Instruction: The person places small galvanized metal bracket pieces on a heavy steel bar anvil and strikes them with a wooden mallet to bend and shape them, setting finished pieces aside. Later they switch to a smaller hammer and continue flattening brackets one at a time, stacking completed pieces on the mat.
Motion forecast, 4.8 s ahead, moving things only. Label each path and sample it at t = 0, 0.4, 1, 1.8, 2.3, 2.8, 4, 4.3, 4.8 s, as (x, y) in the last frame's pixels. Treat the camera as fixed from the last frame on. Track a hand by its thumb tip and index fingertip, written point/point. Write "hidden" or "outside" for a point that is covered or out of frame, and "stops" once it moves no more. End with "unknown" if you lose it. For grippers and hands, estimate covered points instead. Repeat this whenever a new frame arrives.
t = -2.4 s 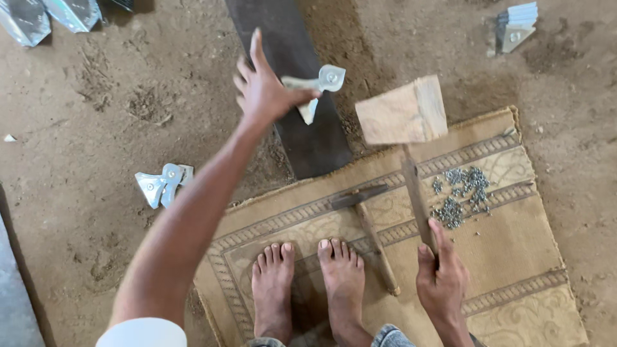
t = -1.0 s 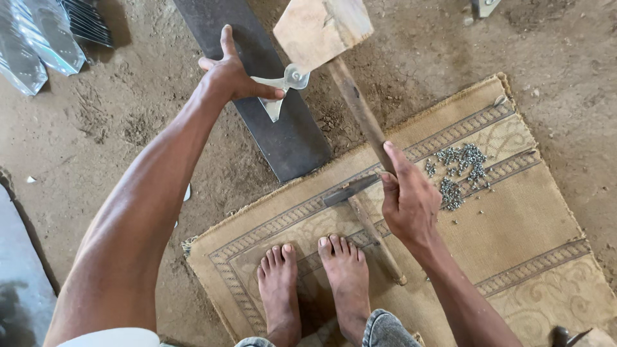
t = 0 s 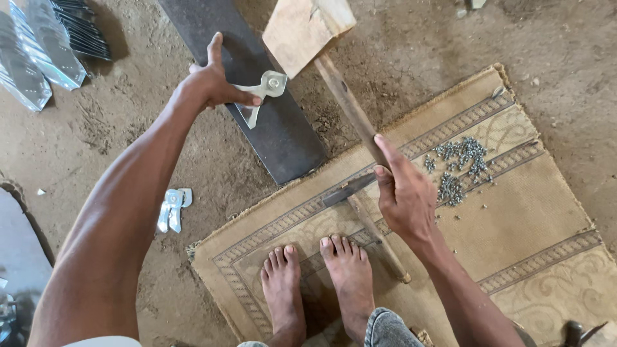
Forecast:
wooden mallet: (326, 67) (353, 92) (324, 82) (303, 81) (319, 81) hidden (468, 324) stops
galvanized metal bracket: (260, 95) (255, 96) (261, 96) (257, 100) (264, 95) (189, 194) hidden hidden hidden
bunch of galvanized metal brackets: (174, 208) (174, 208) (174, 208) (174, 208) (174, 208) (174, 208) (184, 201) (194, 201) (319, 183)
left hand: (255, 108)/(208, 30) (253, 104)/(211, 30) (264, 96)/(215, 27) (261, 99)/(216, 33) (267, 95)/(212, 34) (167, 203)/(161, 178) (199, 208)/(186, 187) (211, 201)/(198, 192) (340, 175)/(324, 151)
right hand: (377, 166)/(379, 137) (394, 171)/(396, 143) (393, 177)/(397, 148) (385, 176)/(387, 149) (388, 181)/(389, 157) (352, 245)/(344, 227) (422, 246)/(429, 229) (399, 231)/(401, 213) (338, 154)/(342, 117)

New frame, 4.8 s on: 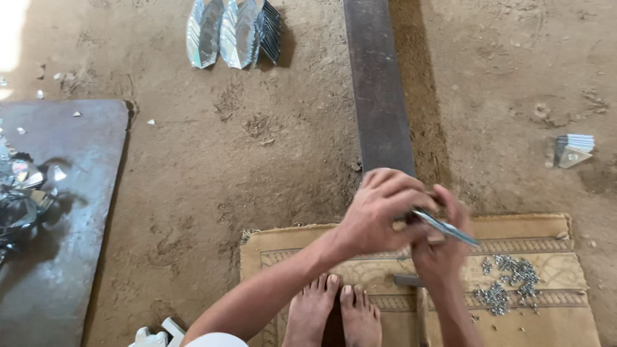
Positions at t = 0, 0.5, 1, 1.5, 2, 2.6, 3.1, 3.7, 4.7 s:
bunch of galvanized metal brackets: (439, 226) (438, 204) (439, 197) (392, 190) (377, 191) (387, 197) (408, 191) (342, 236) (334, 236)
left hand: (423, 234)/(425, 207) (437, 235)/(428, 174) (437, 226)/(431, 175) (405, 203)/(398, 170) (392, 213)/(374, 172) (404, 221)/(391, 169) (418, 207)/(417, 157) (348, 237)/(352, 234) (326, 245)/(317, 248)
right hand: (420, 218)/(441, 190) (421, 207)/(438, 193) (411, 207)/(427, 191) (386, 203)/(401, 187) (379, 210)/(391, 189) (385, 211)/(404, 188) (393, 196)/(421, 179) (350, 261)/(355, 240) (363, 257)/(363, 250)

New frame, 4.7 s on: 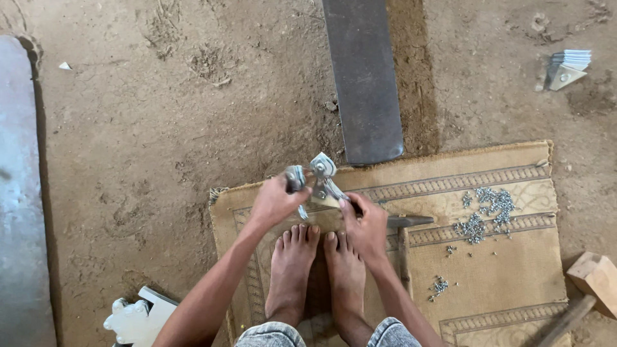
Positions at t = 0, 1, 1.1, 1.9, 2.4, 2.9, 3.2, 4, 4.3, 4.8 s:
bunch of galvanized metal brackets: (312, 183) (318, 198) (315, 196) (308, 194) (302, 196) (304, 197) (310, 208) (312, 211) (314, 213) (313, 216)
left hand: (305, 193)/(296, 196) (328, 205)/(335, 198) (325, 202)/(332, 195) (324, 201)/(326, 183) (315, 206)/(322, 189) (313, 210)/(326, 189) (318, 232)/(329, 224) (320, 233)/(344, 213) (320, 234)/(342, 214) (321, 221)/(335, 218)
right hand: (344, 202)/(343, 194) (324, 235)/(331, 197) (327, 230)/(330, 202) (313, 238)/(321, 198) (314, 242)/(316, 204) (336, 204)/(331, 191) (323, 204)/(320, 179) (326, 199)/(327, 175) (330, 202)/(326, 177) (320, 206)/(321, 180)

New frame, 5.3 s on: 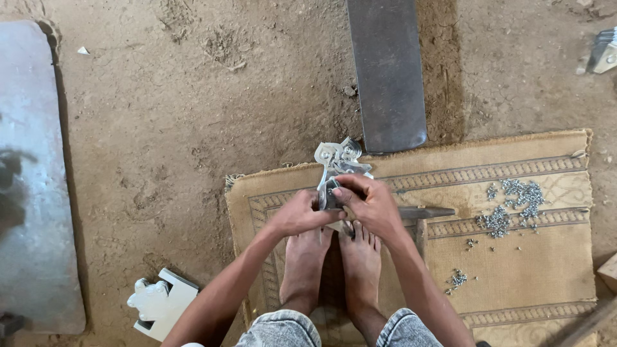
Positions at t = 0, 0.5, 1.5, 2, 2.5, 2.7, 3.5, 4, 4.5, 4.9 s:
bunch of galvanized metal brackets: (331, 196) (311, 178) (284, 182) (308, 194) (308, 196) (305, 194) (304, 192) (304, 198) stops
left hand: (339, 217)/(333, 217) (307, 191)/(294, 177) (288, 195)/(286, 177) (313, 211)/(321, 187) (311, 213)/(321, 194) (310, 205)/(317, 193) (317, 208)/(312, 165) (318, 214)/(312, 176) (314, 216)/(316, 183) (316, 212)/(312, 184)
right hand: (338, 193)/(333, 184) (324, 167)/(332, 161) (318, 168)/(334, 144) (316, 194)/(318, 171) (322, 192)/(324, 166) (327, 188)/(327, 168) (320, 192)/(320, 176) (318, 200)/(321, 184) (318, 204)/(327, 182) (325, 195)/(329, 168)

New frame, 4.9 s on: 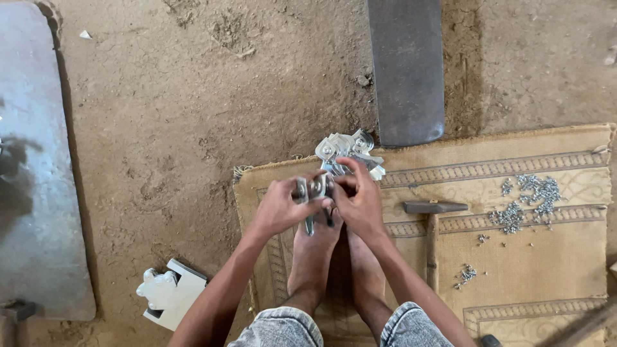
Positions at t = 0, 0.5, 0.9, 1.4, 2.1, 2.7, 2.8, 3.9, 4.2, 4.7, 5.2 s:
small steel hammer: (433, 241) (433, 241) (433, 241) (433, 241) (433, 241) (433, 241) (433, 241) (530, 240) (478, 198) (482, 212) (441, 167)
bunch of galvanized metal brackets: (315, 193) (354, 167) stops
galvanized metal bracket: hidden (277, 155) (208, 151) (256, 129) (398, 106) (391, 111) stops
left hand: (324, 204)/(321, 176) (299, 157)/(280, 155) (198, 166)/(206, 151) (250, 145)/(248, 127) (378, 109)/(368, 72) (367, 105)/(364, 119) (371, 109)/(367, 122) (379, 108)/(369, 112) (381, 104)/(370, 108) (382, 105)/(370, 107) (385, 102)/(373, 102)
right hand: (334, 188)/(338, 160) (404, 255)/(415, 243) (410, 265)/(413, 257) (486, 227)/(476, 216) (481, 239)/(487, 239) (399, 154)/(416, 134) (394, 194)/(433, 170) (468, 254)/(466, 250) (472, 253)/(485, 243) (470, 252)/(487, 251) (433, 221)/(443, 213)

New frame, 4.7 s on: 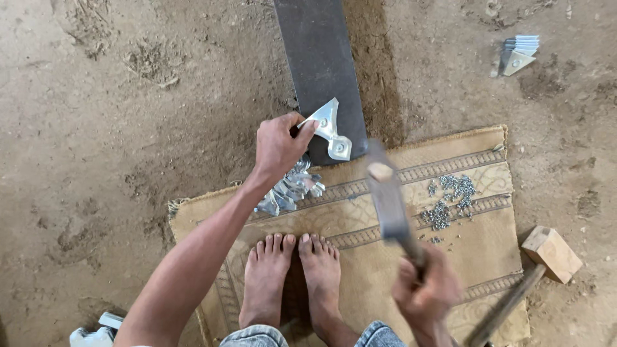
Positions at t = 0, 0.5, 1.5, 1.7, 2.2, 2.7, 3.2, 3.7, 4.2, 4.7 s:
small steel hammer: (400, 222) (366, 182) (394, 212) (394, 212) (394, 212) (415, 222) (427, 242) (501, 277) (381, 220) (381, 220)
galvanized metal bracket: (328, 130) (329, 128) (327, 155) (328, 155) (324, 142) (332, 151) (334, 151) (334, 150) (324, 229) (314, 233)
left hand: (316, 123)/(306, 125) (318, 119)/(308, 120) (314, 135)/(302, 148) (313, 135)/(303, 150) (300, 126)/(303, 138) (316, 130)/(306, 146) (318, 131)/(310, 140) (320, 132)/(312, 141) (312, 209)/(307, 209) (255, 211)/(259, 171)
right hand: (408, 252)/(423, 248) (377, 225)/(385, 217) (432, 249)/(434, 248) (441, 244)/(442, 240) (355, 189)/(370, 175) (405, 271)/(405, 263) (408, 256)/(406, 250) (419, 247)/(430, 238) (407, 234)/(412, 235) (418, 260)/(431, 256)

